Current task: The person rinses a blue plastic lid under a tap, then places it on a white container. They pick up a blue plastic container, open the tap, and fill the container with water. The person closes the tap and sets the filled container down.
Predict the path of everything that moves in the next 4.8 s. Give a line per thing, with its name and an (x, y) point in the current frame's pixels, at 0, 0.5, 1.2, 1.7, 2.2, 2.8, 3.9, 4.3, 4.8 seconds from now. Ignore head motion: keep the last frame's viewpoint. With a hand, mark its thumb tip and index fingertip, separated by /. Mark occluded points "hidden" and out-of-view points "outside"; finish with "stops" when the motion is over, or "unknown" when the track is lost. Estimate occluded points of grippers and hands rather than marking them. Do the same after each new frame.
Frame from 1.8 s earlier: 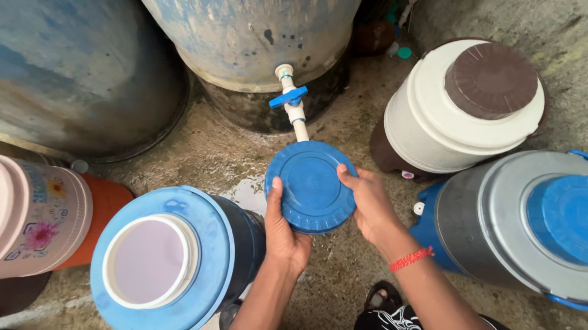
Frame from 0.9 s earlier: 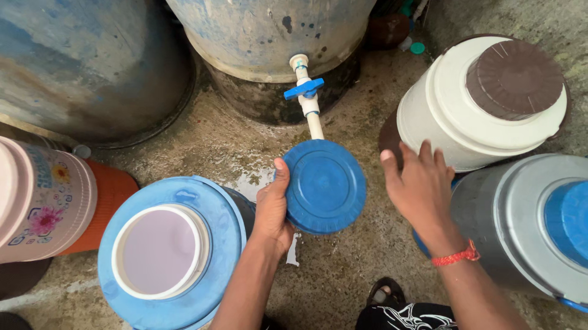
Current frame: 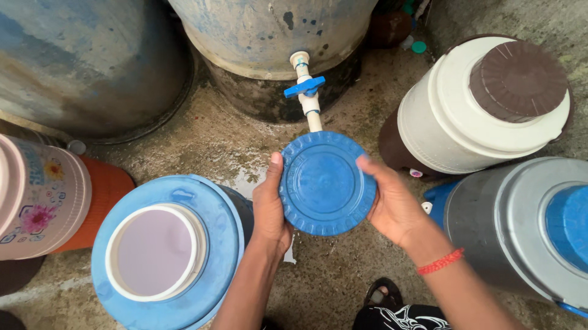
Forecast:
round blue plastic lid: (326, 183) (296, 194) (392, 147) (294, 192) (351, 154) (305, 172) (330, 182) (322, 177) (319, 187)
left hand: (273, 156)/(298, 162) (358, 204)/(345, 155) (283, 161)/(251, 139) (272, 159)/(231, 140) (268, 161)/(213, 146) (280, 155)/(278, 158) (307, 176)/(298, 200) (292, 175)/(280, 198) (300, 178)/(285, 200)
right hand: (370, 161)/(351, 162) (338, 193)/(326, 184) (374, 167)/(389, 162) (312, 203)/(315, 187) (339, 179)/(344, 176) (342, 177)/(363, 154) (322, 189)/(321, 171) (345, 173)/(342, 147) (335, 180)/(337, 174)

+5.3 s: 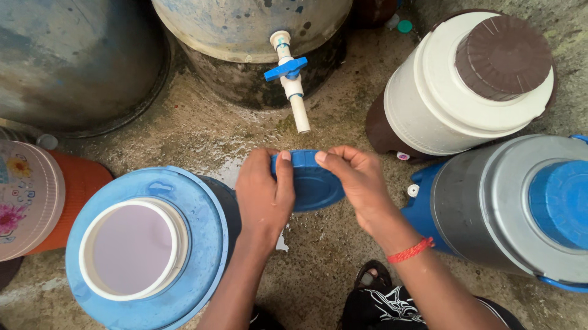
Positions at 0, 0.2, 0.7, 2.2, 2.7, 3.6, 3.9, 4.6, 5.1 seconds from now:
round blue plastic lid: (306, 180) (301, 195) (288, 201) (296, 162) (291, 165) (301, 165) (313, 176) (281, 153) (314, 173)
left hand: (279, 156)/(277, 167) (278, 159)/(279, 175) (268, 163)/(268, 181) (239, 158)/(261, 174) (235, 163)/(256, 174) (243, 158)/(269, 178) (288, 165)/(292, 183) (226, 170)/(248, 159) (332, 195)/(326, 211)
right hand: (323, 156)/(321, 163) (311, 159)/(311, 174) (283, 201)/(282, 161) (300, 163)/(330, 146) (298, 174)/(329, 127) (310, 156)/(349, 128) (308, 174)/(300, 148) (308, 159)/(317, 158) (354, 143)/(318, 153)

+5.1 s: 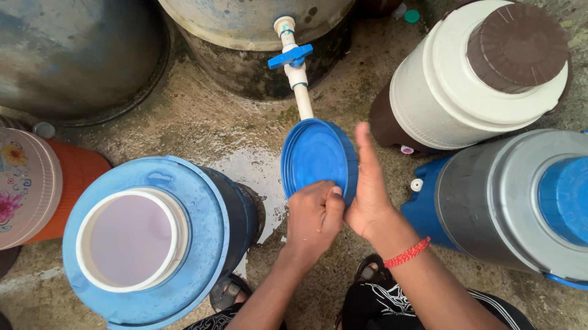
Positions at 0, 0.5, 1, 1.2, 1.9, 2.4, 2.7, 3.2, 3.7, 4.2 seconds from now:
round blue plastic lid: (319, 165) (287, 177) (319, 178) (345, 174) (294, 184) (316, 177) (297, 172) (291, 157) (306, 186) (270, 153)
left hand: (336, 188)/(330, 204) (299, 151)/(228, 145) (320, 170)/(306, 150) (324, 169)/(332, 160) (255, 143)/(310, 137) (290, 157)/(321, 148) (265, 145)/(291, 150) (246, 138)/(272, 131) (290, 150)/(306, 158) (234, 141)/(258, 147)
right hand: (361, 134)/(322, 145) (323, 150)/(305, 139) (340, 141)/(337, 169) (389, 132)/(385, 139) (295, 196)/(276, 150) (309, 153)/(330, 114) (283, 190)/(299, 149) (313, 151)/(328, 124) (301, 172)/(315, 119) (280, 182)/(295, 144)

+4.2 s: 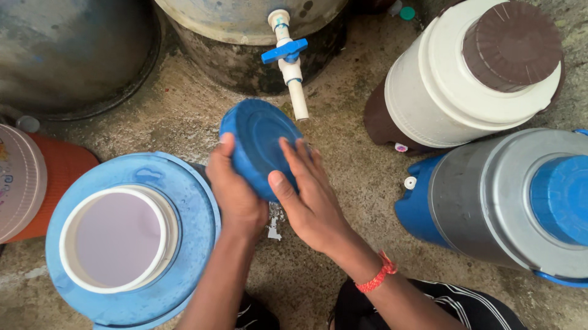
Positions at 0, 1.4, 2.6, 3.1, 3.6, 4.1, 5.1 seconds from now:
round blue plastic lid: (264, 150) (302, 185) (314, 198) (322, 178) (322, 162) (289, 159) (304, 168)
left hand: (226, 137)/(251, 144) (283, 146)/(305, 153) (296, 138)/(300, 167) (285, 128)/(301, 154) (273, 144)/(299, 162) (230, 141)/(255, 140) (246, 147)/(268, 145)
right hand: (274, 180)/(289, 141) (290, 167)/(300, 118) (319, 172)/(320, 165) (312, 160)/(333, 125) (290, 158)/(318, 116) (263, 200)/(275, 148) (300, 153)/(305, 109)

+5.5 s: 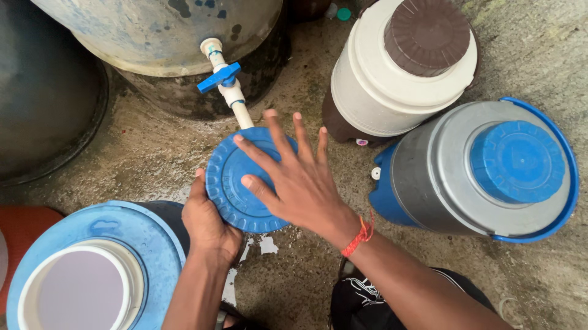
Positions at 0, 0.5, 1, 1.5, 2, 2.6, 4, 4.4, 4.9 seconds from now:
round blue plastic lid: (257, 180) (248, 179) (243, 182) (242, 182) (252, 185) (237, 179) (257, 156) (232, 176) (247, 213)
left hand: (196, 173)/(216, 168) (189, 173)/(208, 167) (184, 174)/(207, 170) (185, 173)/(207, 167) (195, 169)/(214, 167) (183, 171)/(204, 165) (236, 172)/(205, 148) (240, 168)/(215, 139) (247, 175)/(230, 145)
right hand: (238, 190)/(234, 144) (225, 213)/(226, 162) (213, 226)/(205, 177) (227, 202)/(225, 157) (228, 209)/(223, 176) (220, 212)/(206, 176) (271, 141)/(265, 145) (273, 148)/(262, 149) (262, 161)/(250, 171)

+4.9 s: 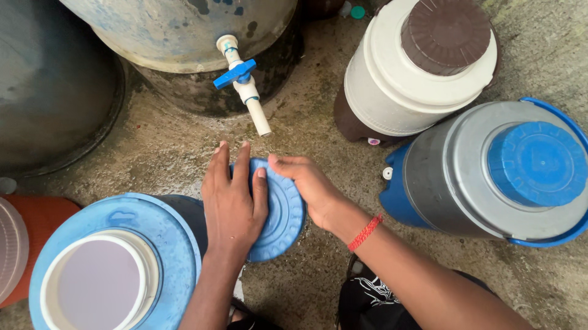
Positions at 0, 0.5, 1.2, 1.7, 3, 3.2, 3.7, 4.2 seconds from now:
round blue plastic lid: (260, 209) (281, 136) (248, 183) (263, 157) (278, 193) (282, 164) (275, 146) (439, 45)
left hand: (261, 171)/(245, 141) (294, 185)/(273, 151) (284, 183)/(260, 152) (287, 185)/(263, 151) (224, 154)/(243, 173) (265, 168)/(238, 138) (231, 166)/(216, 170) (271, 184)/(251, 191)
right hand: (275, 158)/(263, 168) (327, 123)/(299, 126) (287, 144)/(276, 150) (306, 132)/(285, 139) (280, 151)/(283, 143) (287, 143)/(287, 140) (326, 111)/(300, 118) (503, 54)/(465, 36)

